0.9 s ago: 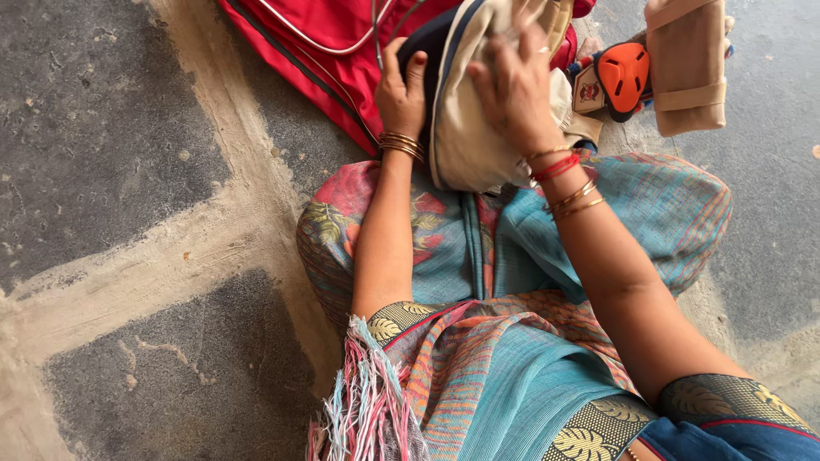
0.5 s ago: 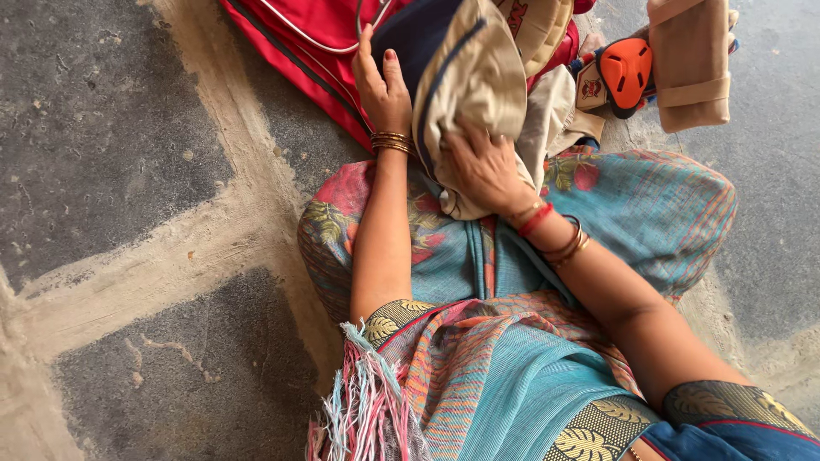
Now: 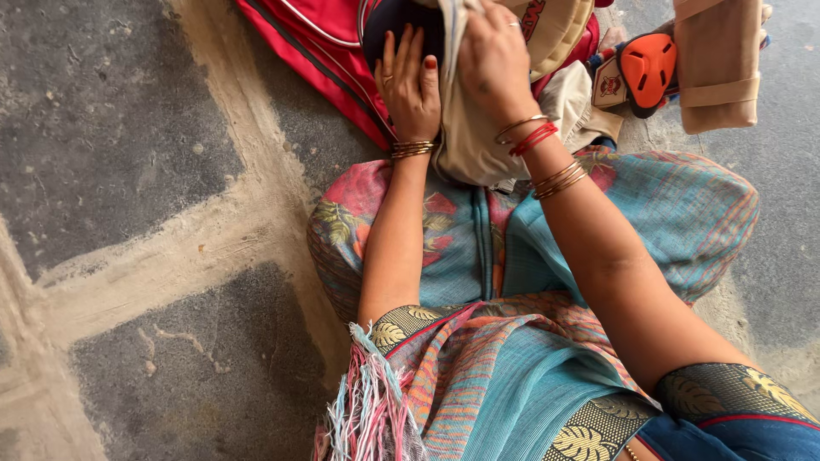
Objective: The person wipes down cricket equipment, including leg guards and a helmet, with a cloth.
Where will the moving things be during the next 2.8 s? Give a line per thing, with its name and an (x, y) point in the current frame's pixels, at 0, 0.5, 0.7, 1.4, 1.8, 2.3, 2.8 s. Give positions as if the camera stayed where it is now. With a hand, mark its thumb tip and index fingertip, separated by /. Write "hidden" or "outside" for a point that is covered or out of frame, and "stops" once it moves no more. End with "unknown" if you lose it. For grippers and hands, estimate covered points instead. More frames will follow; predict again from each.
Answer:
navy cricket helmet: (429, 58) (452, 62) (450, 65) (437, 64) (480, 72) (504, 75) (487, 76)
beige cloth with navy trim: (477, 109) (518, 138) (532, 137) (483, 133) (576, 95) (507, 112) (524, 111)
left hand: (428, 61)/(418, 31) (435, 55)/(423, 28) (437, 59)/(425, 29) (370, 45)/(349, 39) (412, 53)/(418, 62) (436, 68)/(448, 68) (461, 80)/(462, 51)
right hand: (466, 37)/(466, 13) (532, 109)/(537, 93) (570, 107)/(578, 109) (462, 124)/(463, 92) (613, 46)/(633, 20) (454, 67)/(455, 32) (515, 15)/(526, 7)

